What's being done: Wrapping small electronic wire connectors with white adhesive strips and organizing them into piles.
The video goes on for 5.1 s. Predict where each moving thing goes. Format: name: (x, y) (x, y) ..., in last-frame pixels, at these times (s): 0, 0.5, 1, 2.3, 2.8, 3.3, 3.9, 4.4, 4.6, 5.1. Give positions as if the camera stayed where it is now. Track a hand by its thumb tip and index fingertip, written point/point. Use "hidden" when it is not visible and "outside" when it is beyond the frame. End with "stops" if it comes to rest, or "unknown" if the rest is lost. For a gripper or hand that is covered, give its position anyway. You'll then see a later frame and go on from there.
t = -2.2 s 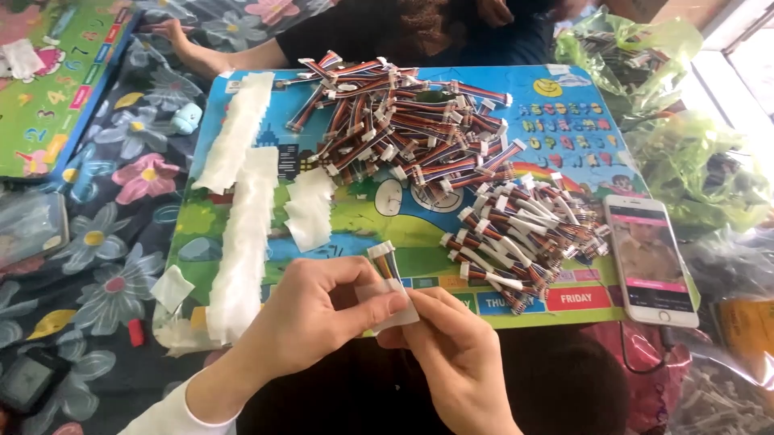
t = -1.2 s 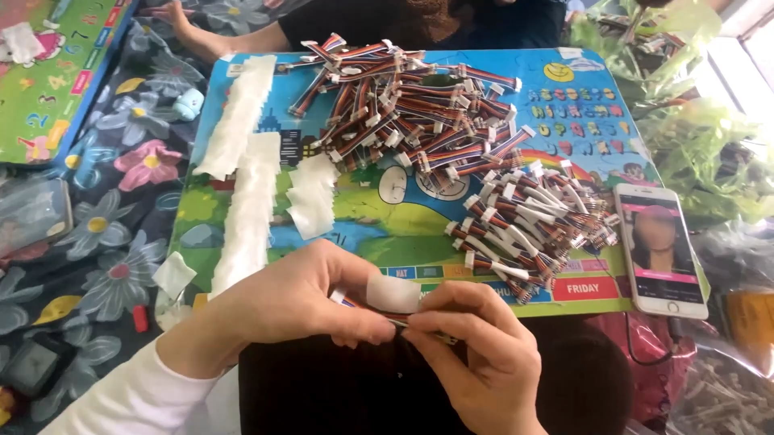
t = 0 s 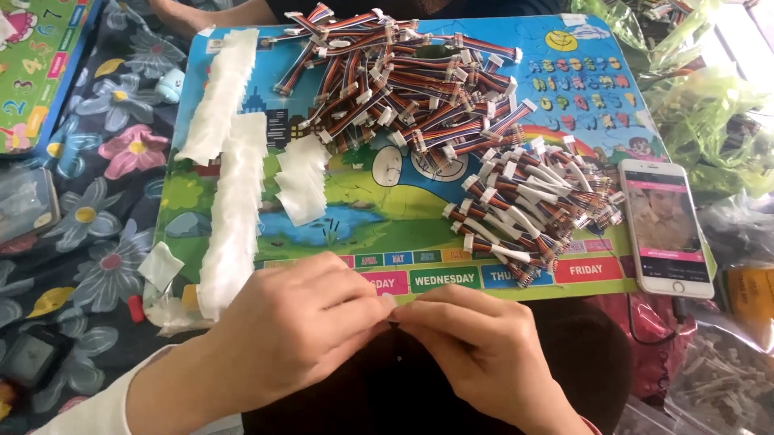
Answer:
multicolored wire connector: hidden hidden hidden (424, 233) (378, 273) (381, 259) (386, 257) (383, 263) (380, 267) (377, 268)
left hand: (377, 321)/(387, 305) (382, 316)/(382, 305) (458, 169)/(440, 184) (417, 250)/(425, 227) (310, 247)/(319, 232) (304, 191)/(297, 188) (291, 214)/(278, 223) (290, 208)/(305, 180) (292, 203)/(303, 196) (296, 208)/(297, 209)
right hand: (415, 329)/(401, 319) (396, 320)/(397, 303) (518, 243)/(514, 230) (434, 242)/(420, 244) (390, 293)/(379, 287) (388, 274)/(377, 274) (391, 271)/(380, 269) (389, 277)/(374, 270) (383, 280)/(371, 274) (381, 281)/(368, 279)

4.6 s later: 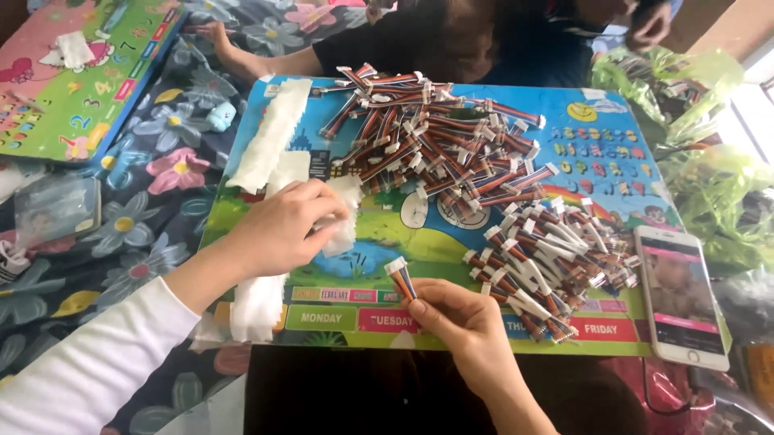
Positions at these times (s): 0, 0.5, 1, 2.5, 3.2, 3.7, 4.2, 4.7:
multicolored wire connector: (409, 294) (405, 295) (409, 296) (458, 282) (447, 282) (423, 323) (463, 364) (450, 361)
white adhesive strip: hidden hidden hidden (430, 317) (439, 303) (435, 307) (468, 362) (459, 362)
left hand: (331, 227)/(340, 220) (333, 232)/(334, 233) (338, 229)/(338, 229) (426, 330)/(422, 320) (456, 303)/(437, 311) (415, 326)/(428, 336) (443, 385)/(447, 379) (445, 369)/(451, 361)
right hand: (412, 307)/(399, 300) (409, 307)/(396, 305) (411, 309)/(400, 303) (465, 306)/(455, 285) (457, 324)/(450, 310) (443, 352)/(452, 344) (454, 380)/(449, 352) (464, 376)/(470, 363)

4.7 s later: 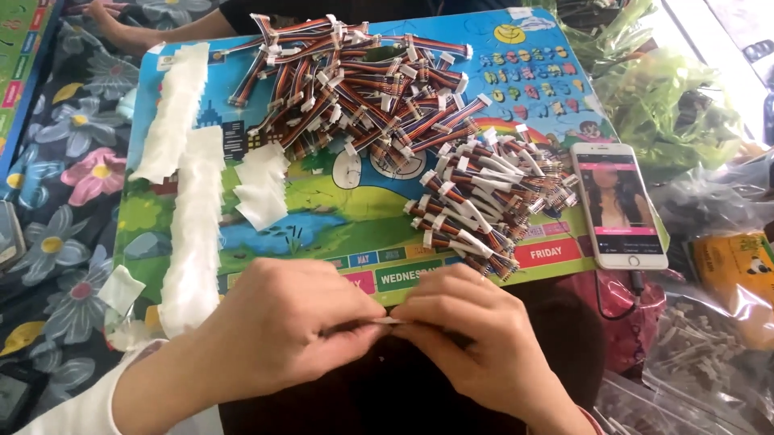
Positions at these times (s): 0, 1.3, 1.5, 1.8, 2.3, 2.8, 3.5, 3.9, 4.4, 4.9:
multicolored wire connector: hidden (362, 146) (357, 211) (341, 275) (315, 325) (346, 251) (340, 252) (345, 251) (359, 267) (326, 265)
white adhesive strip: hidden hidden hidden hidden hidden (264, 206) (265, 205) (273, 271) (317, 290) (323, 286)
left hand: (371, 330)/(375, 321) (340, 160)/(337, 155) (347, 205)/(365, 190) (334, 230)/(346, 203) (308, 336)/(319, 330) (257, 187)/(257, 189) (261, 192)/(258, 184) (253, 288)/(242, 287) (303, 295)/(309, 277) (319, 291)/(325, 291)
right hand: (396, 333)/(397, 319) (467, 213)/(458, 181) (367, 244)/(354, 207) (360, 264)/(329, 264) (329, 339)/(318, 346) (351, 265)/(342, 255) (346, 269)/(337, 260) (350, 266)/(340, 255) (370, 272)/(348, 275) (344, 299)/(328, 279)

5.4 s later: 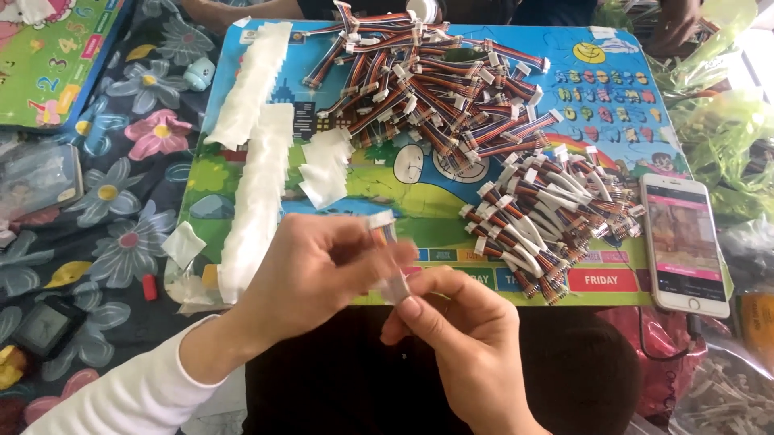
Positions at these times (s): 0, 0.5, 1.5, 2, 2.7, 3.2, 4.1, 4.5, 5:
multicolored wire connector: (393, 262) (394, 305) (395, 314) (420, 312) hidden hidden hidden hidden hidden
white adhesive strip: (394, 288) (393, 294) (402, 294) (419, 311) hidden hidden hidden hidden hidden
multicolored wire connector: hidden hidden hidden hidden hidden (437, 258) (390, 319) (392, 252) (392, 252)
left hand: (402, 262)/(397, 267) (381, 320)/(401, 313) (382, 324)/(380, 310) (412, 319)/(414, 295) (435, 145)/(450, 140) (421, 326)/(420, 328) (389, 334)/(387, 337) (307, 173)/(314, 172) (314, 168)/(314, 172)
right hand: (409, 305)/(405, 290) (400, 326)/(427, 335) (409, 326)/(401, 307) (446, 324)/(430, 309) (543, 235)/(550, 208) (449, 253)/(420, 244) (396, 342)/(378, 357) (399, 268)/(390, 254) (400, 268)/(391, 255)

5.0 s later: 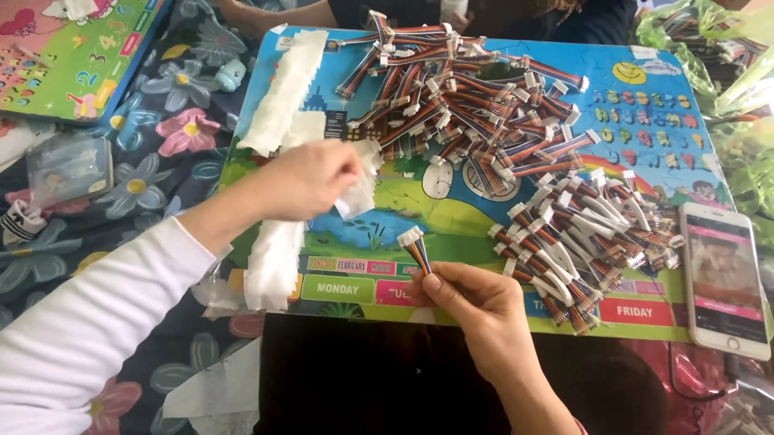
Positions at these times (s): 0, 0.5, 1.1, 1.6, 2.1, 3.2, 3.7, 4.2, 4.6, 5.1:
multicolored wire connector: (423, 266) (437, 268) (442, 279) (435, 276) (427, 303) (416, 325) (428, 330) (468, 306) (496, 302) hidden
white adhesive strip: (354, 197) (357, 377) (425, 320) (418, 305) (425, 296) (431, 314) (435, 311) hidden hidden hidden
left hand: (348, 176)/(347, 179) (354, 343)/(344, 347) (428, 317)/(432, 330) (441, 311)/(435, 317) (381, 273)/(406, 352) (405, 333)/(411, 322) (412, 321)/(417, 316) (458, 305)/(448, 302) (499, 283)/(486, 305) (510, 154)/(503, 148)
right hand: (431, 283)/(421, 268) (442, 283)/(427, 271) (454, 306)/(438, 291) (437, 327)/(429, 303) (443, 329)/(452, 326) (444, 343)/(441, 323) (445, 340)/(436, 326) (480, 329)/(466, 314) (502, 314)/(497, 301) (615, 233)/(623, 211)

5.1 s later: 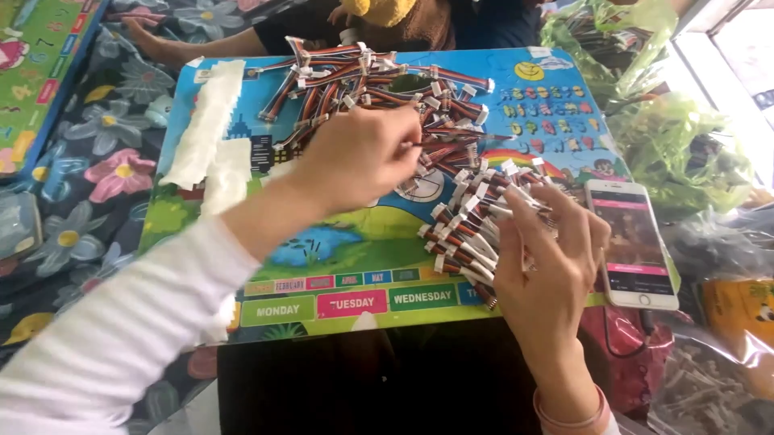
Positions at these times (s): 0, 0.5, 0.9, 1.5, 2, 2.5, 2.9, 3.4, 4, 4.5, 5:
multicolored wire connector: hidden (377, 261) (352, 311) (362, 268) (360, 268) (358, 266) (368, 277) (344, 264) (354, 278) (345, 324) (358, 329)
white adhesive strip: hidden hidden hidden (279, 216) (278, 213) (298, 313) (317, 293) (338, 286) (358, 282) (347, 314) (350, 321)
left hand: (414, 155)/(408, 151) (362, 265)/(379, 220) (342, 315)/(362, 288) (260, 205)/(263, 202) (272, 202)/(268, 205) (274, 309)/(271, 302) (322, 308)/(326, 310) (347, 295)/(354, 295) (308, 265)/(324, 346) (324, 336)/(342, 332) (328, 342)/(327, 342)
right hand: (508, 213)/(507, 193) (388, 280)/(367, 275) (364, 326)/(345, 332) (376, 288)/(361, 283) (372, 287)/(359, 281) (367, 288)/(349, 274) (381, 290)/(359, 286) (360, 311)/(346, 283) (382, 312)/(385, 300) (364, 342)/(385, 331) (370, 341)/(366, 328)

